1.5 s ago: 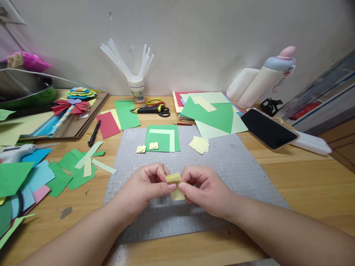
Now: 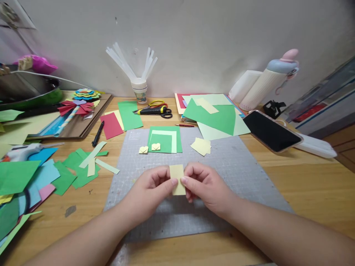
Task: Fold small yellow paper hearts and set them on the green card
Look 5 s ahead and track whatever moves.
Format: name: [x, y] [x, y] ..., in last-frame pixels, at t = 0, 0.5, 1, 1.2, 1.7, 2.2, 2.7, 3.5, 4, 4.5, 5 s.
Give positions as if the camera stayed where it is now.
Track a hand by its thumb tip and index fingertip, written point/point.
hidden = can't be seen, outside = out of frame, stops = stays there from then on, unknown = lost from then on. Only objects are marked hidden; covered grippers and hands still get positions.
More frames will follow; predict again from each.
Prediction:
small yellow paper square: [177, 180] [180, 176] [179, 178] [179, 179] [179, 178] [186, 177] [182, 172] [179, 158] [178, 161] [178, 164] [178, 168]
left hand: [181, 179]/[171, 189] [178, 178]/[166, 196] [178, 176]/[169, 194] [176, 175]/[174, 170] [176, 172]/[176, 167] [178, 181]/[178, 178] [168, 177]/[183, 172] [173, 177]/[180, 157] [174, 174]/[172, 159] [173, 173]/[168, 177] [176, 174]/[164, 177]
right hand: [180, 178]/[188, 185] [181, 174]/[189, 185] [178, 177]/[183, 186] [176, 179]/[185, 186] [178, 174]/[184, 182] [184, 163]/[184, 168] [186, 162]/[180, 157] [184, 170]/[184, 164] [183, 170]/[186, 170] [184, 174]/[190, 176] [182, 173]/[194, 176]

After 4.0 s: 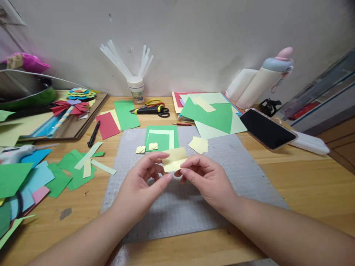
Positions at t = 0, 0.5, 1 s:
left hand: [171, 174]/[169, 159] [170, 173]/[165, 177] [173, 173]/[161, 177]
right hand: [180, 169]/[183, 170] [180, 173]/[186, 175] [179, 173]/[191, 175]

